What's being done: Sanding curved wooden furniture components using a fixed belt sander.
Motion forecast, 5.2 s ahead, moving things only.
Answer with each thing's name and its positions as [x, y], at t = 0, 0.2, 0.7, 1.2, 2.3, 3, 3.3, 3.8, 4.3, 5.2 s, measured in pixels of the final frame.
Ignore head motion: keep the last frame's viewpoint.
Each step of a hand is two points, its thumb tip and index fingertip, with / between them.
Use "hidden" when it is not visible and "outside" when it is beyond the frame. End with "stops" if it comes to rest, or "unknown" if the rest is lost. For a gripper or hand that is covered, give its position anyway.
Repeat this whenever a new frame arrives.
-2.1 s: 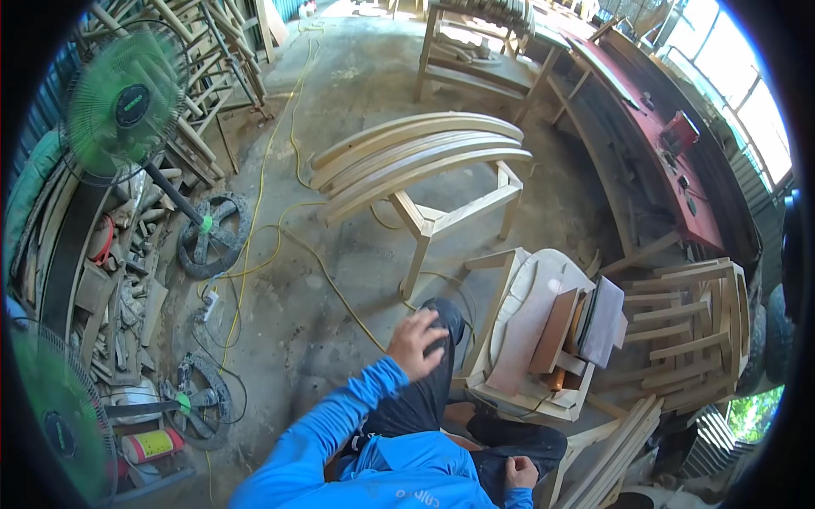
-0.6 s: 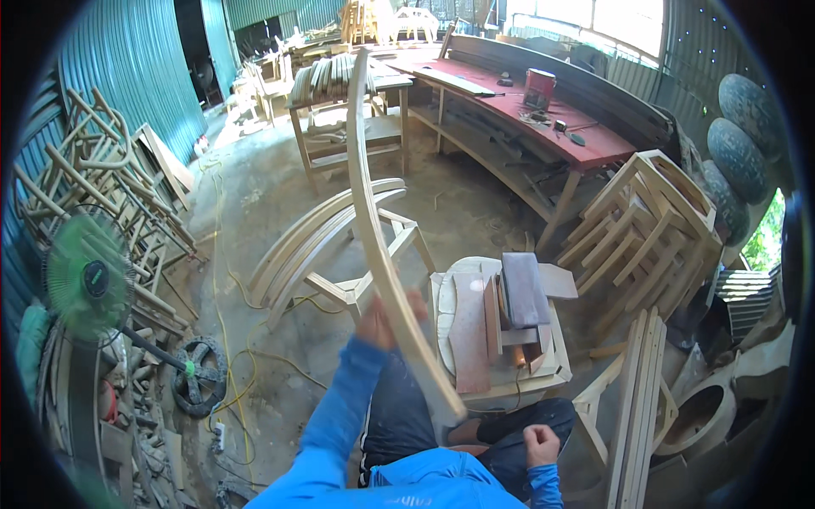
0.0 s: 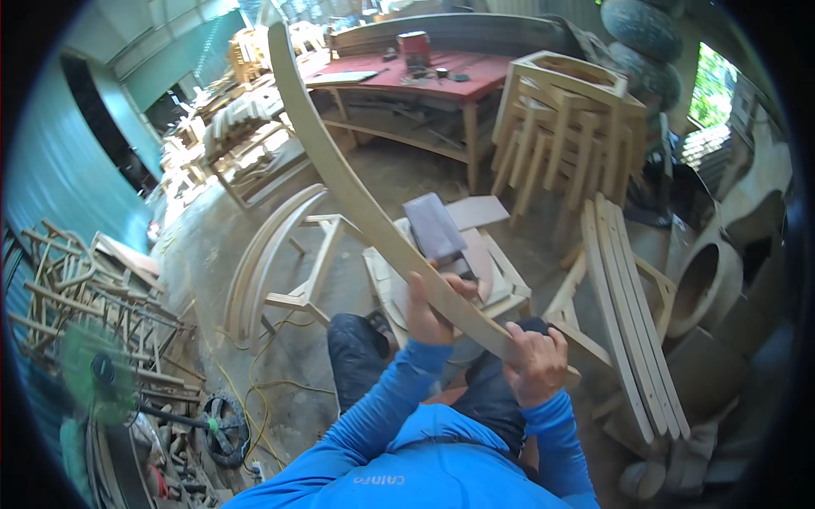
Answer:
curved wooden rail: [376, 227] [418, 234] [465, 260] [467, 251] [472, 295] [473, 299] [468, 288] [443, 249] [457, 280] [453, 262]
left hand: [405, 271]/[430, 259] [399, 246]/[436, 246] [501, 294]/[502, 299] [485, 270]/[489, 267] [433, 228]/[423, 206] [440, 243]/[428, 217] [443, 251]/[432, 223] [416, 194]/[405, 177] [449, 262]/[435, 234] [451, 249]/[428, 227]
right hand: [513, 361]/[515, 330] [519, 381]/[521, 352] [534, 392]/[542, 378] [538, 407]/[552, 384] [543, 414]/[551, 381] [539, 426]/[543, 397] [541, 435]/[546, 406] [496, 330]/[498, 296] [553, 440]/[558, 407] [532, 400]/[539, 373]

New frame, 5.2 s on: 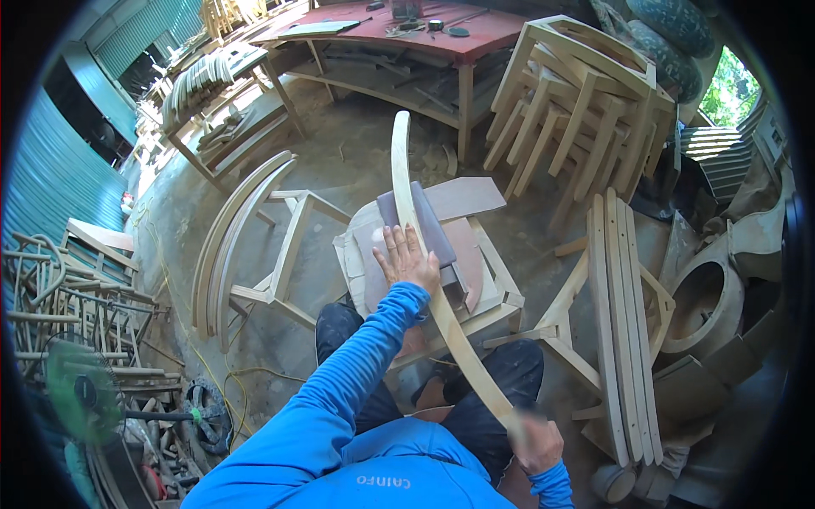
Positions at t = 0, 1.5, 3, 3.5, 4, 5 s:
curved wooden rail: [433, 293] [412, 226] [403, 196] [447, 289] [434, 245] [391, 172]
left hand: [431, 254]/[404, 224] [407, 174]/[380, 152] [398, 145]/[378, 128] [456, 275]/[435, 239] [430, 207]/[414, 178] [384, 131]/[364, 116]
right hand: [513, 437]/[523, 414] [455, 324]/[449, 298] [437, 274]/[429, 247] [514, 434]/[519, 407] [490, 363]/[494, 335] [417, 232]/[407, 206]

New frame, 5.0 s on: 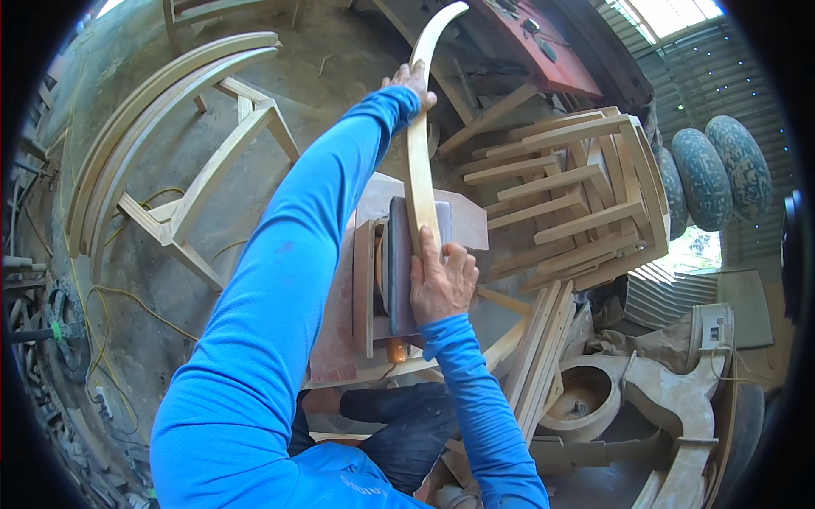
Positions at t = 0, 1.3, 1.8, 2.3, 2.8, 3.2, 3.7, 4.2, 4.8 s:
curved wooden rail: [418, 159] [430, 179] [421, 204] [415, 128] [425, 198] [422, 285] [436, 226] [421, 256] [411, 364]
left hand: [431, 97]/[416, 61] [444, 199]/[429, 146] [438, 223]/[421, 164] [426, 128]/[411, 84] [437, 185]/[425, 135] [433, 243]/[429, 191] [445, 176]/[438, 130] [433, 206]/[427, 155] [430, 308]/[427, 257]
right hand: [419, 263]/[429, 230] [422, 283]/[428, 256] [421, 309]/[424, 283] [421, 224]/[422, 196] [434, 319]/[436, 294] [442, 432]/[458, 414] [446, 376]/[462, 360] [442, 398]/[457, 380] [456, 501]/[464, 486]

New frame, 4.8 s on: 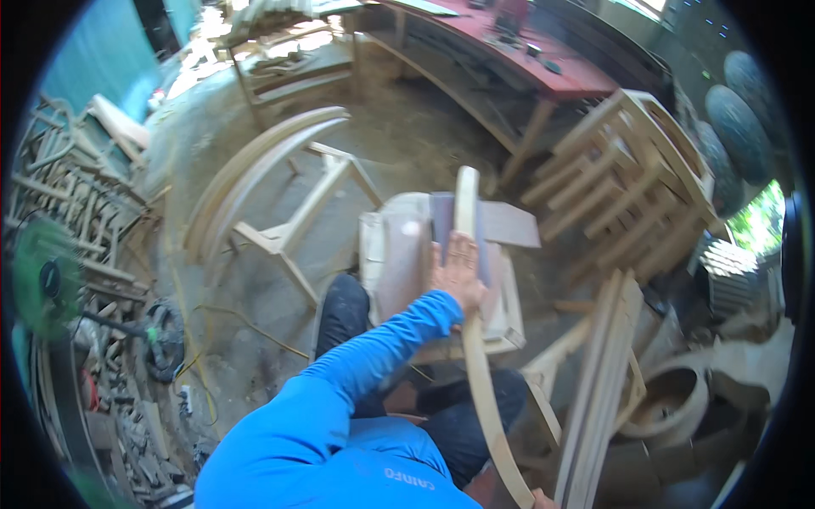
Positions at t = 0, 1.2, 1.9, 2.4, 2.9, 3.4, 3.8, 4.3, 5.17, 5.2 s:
curved wooden rail: [472, 344] [468, 296] [474, 291] [468, 379] [475, 277] [473, 320] [462, 386] [499, 331] [485, 368] [482, 371]
left hand: [480, 283]/[472, 241] [470, 227]/[461, 187] [472, 217]/[462, 177] [477, 326]/[470, 278] [470, 207]/[461, 171] [472, 247]/[465, 207] [469, 341]/[459, 290] [511, 328]/[516, 325] [514, 439]/[533, 423] [502, 437]/[523, 423]
right hand: outside/[531, 495] [508, 445]/[520, 426] [518, 444]/[529, 427] outside/[517, 499] [519, 440]/[534, 419] [509, 472]/[521, 454] outside/[502, 507] [489, 504]/[504, 488] [553, 484]/[584, 467] [538, 487]/[566, 468]

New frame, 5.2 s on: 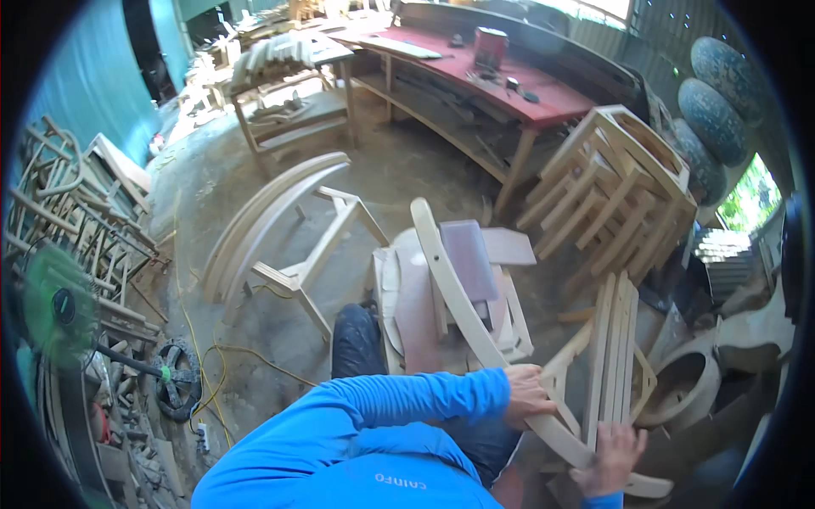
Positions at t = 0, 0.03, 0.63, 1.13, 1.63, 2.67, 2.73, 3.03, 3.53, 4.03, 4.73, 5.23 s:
curved wooden rail: [494, 363] [492, 368] [474, 393] [464, 357] [470, 377] [464, 319] [460, 315] [468, 353] [459, 318] [452, 271] [458, 326] [454, 270]
left hand: [532, 421]/[545, 403] [520, 423]/[536, 406] [473, 299]/[456, 265] unknown
right hand: [576, 455]/[601, 431] [563, 465]/[584, 440] [508, 495]/[526, 484] [502, 453]/[519, 434] [507, 486]/[523, 462] [503, 422]/[510, 388] [497, 411]/[506, 378] [496, 450]/[505, 417] [484, 407]/[493, 371] [465, 324]/[471, 288] [496, 458]/[505, 429] [479, 369]/[488, 337]

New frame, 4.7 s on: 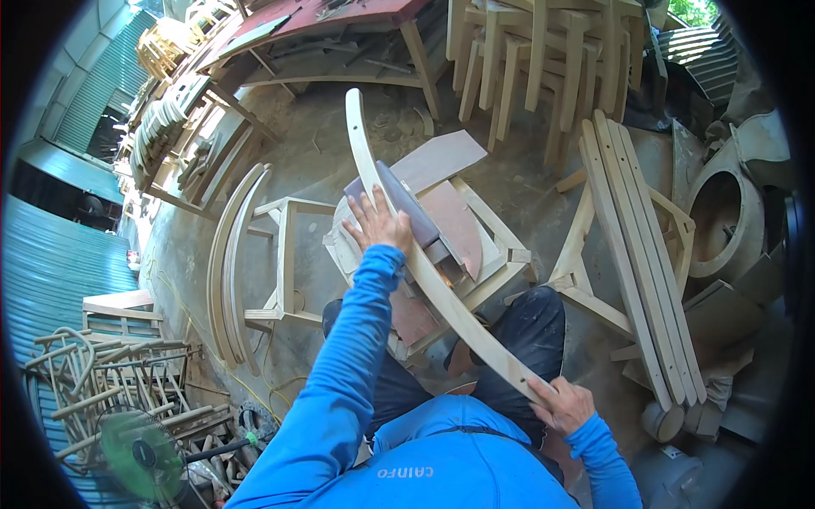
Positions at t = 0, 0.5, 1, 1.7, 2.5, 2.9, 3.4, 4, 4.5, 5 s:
curved wooden rail: [429, 280] [395, 221] [391, 214] [370, 169] [365, 168] [413, 222] [369, 165] [349, 147] [407, 221] [416, 225]
right hand: [533, 407]/[528, 377] [470, 322]/[459, 284] [457, 303]/[447, 273] [414, 235]/[395, 215] [413, 230]/[394, 212] [468, 320]/[448, 299] [406, 231]/[388, 213] [383, 202]/[366, 186] [485, 319]/[460, 298] [494, 329]/[473, 311]

